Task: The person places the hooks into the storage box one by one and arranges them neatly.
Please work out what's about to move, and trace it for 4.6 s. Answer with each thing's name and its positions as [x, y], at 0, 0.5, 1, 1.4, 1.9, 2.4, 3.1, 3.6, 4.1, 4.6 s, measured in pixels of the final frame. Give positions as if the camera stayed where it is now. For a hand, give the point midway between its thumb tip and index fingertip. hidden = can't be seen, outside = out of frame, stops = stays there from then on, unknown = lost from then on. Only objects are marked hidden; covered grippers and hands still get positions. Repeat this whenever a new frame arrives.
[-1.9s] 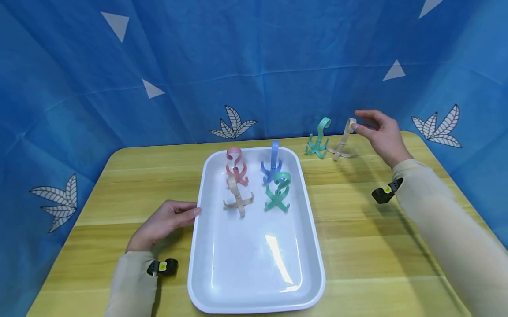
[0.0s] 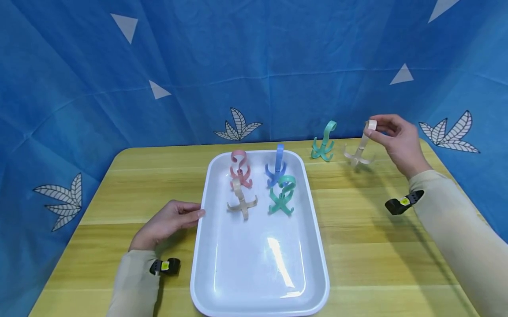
beige plastic hook: [360, 147] [359, 160] [348, 168] [347, 170] [343, 180] [332, 196] [294, 220] [264, 225] [248, 239] [243, 236]
right hand: [367, 126] [361, 137] [355, 150] [354, 154] [351, 164] [340, 182] [299, 209] [263, 214] [243, 229] [238, 225]

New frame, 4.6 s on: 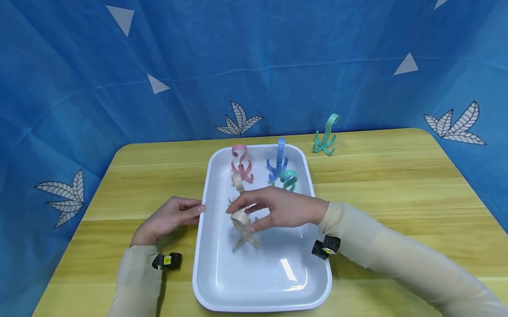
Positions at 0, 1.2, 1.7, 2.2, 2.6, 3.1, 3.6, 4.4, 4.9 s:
right hand: [239, 220] [277, 194] [302, 180] [330, 151] [345, 130] [348, 117] [340, 113] [331, 119] [336, 118]

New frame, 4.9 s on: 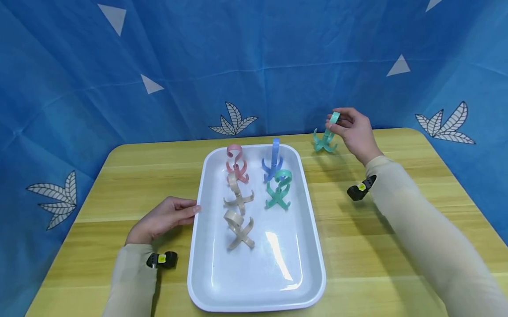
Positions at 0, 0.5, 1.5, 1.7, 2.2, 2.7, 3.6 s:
green plastic hook: [327, 135] [333, 141] [327, 166] [326, 173] [308, 203] [287, 219] [282, 228]
right hand: [330, 118] [334, 123] [328, 149] [327, 158] [311, 194] [284, 210] [280, 220]

